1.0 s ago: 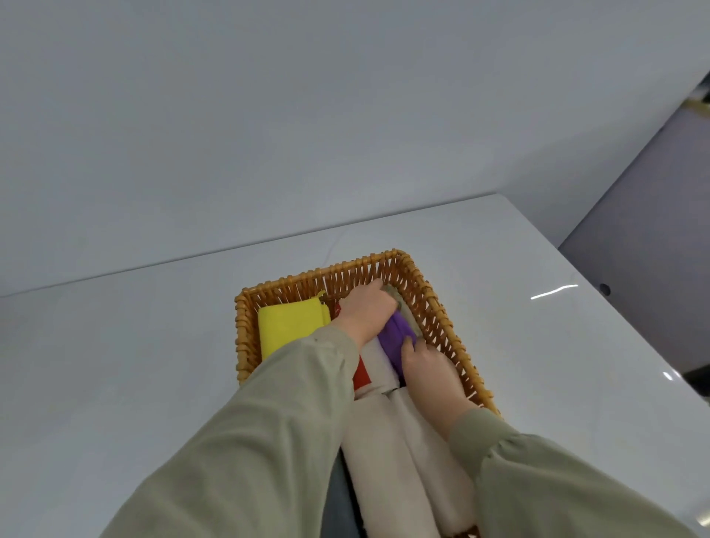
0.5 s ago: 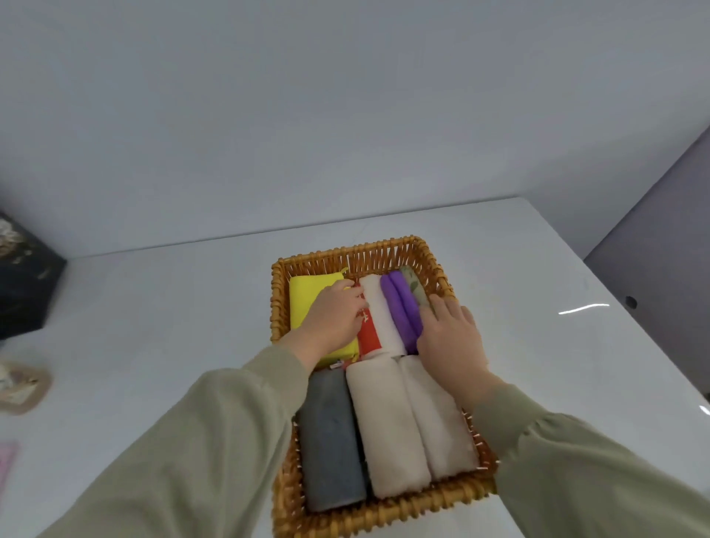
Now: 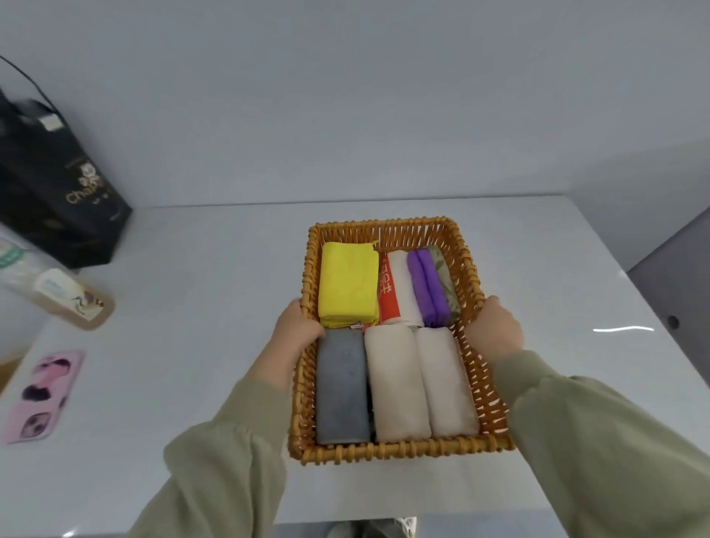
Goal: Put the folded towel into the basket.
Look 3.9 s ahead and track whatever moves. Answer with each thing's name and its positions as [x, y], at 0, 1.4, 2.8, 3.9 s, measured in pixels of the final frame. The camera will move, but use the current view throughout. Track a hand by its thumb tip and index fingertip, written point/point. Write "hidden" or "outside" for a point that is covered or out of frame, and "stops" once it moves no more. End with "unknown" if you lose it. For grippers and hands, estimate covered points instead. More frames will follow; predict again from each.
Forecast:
wicker basket: [394, 335] outside outside outside
folded purple towel: [428, 287] outside outside outside
left hand: [325, 328]/[320, 311] outside outside outside
right hand: [475, 320]/[485, 312] outside outside outside

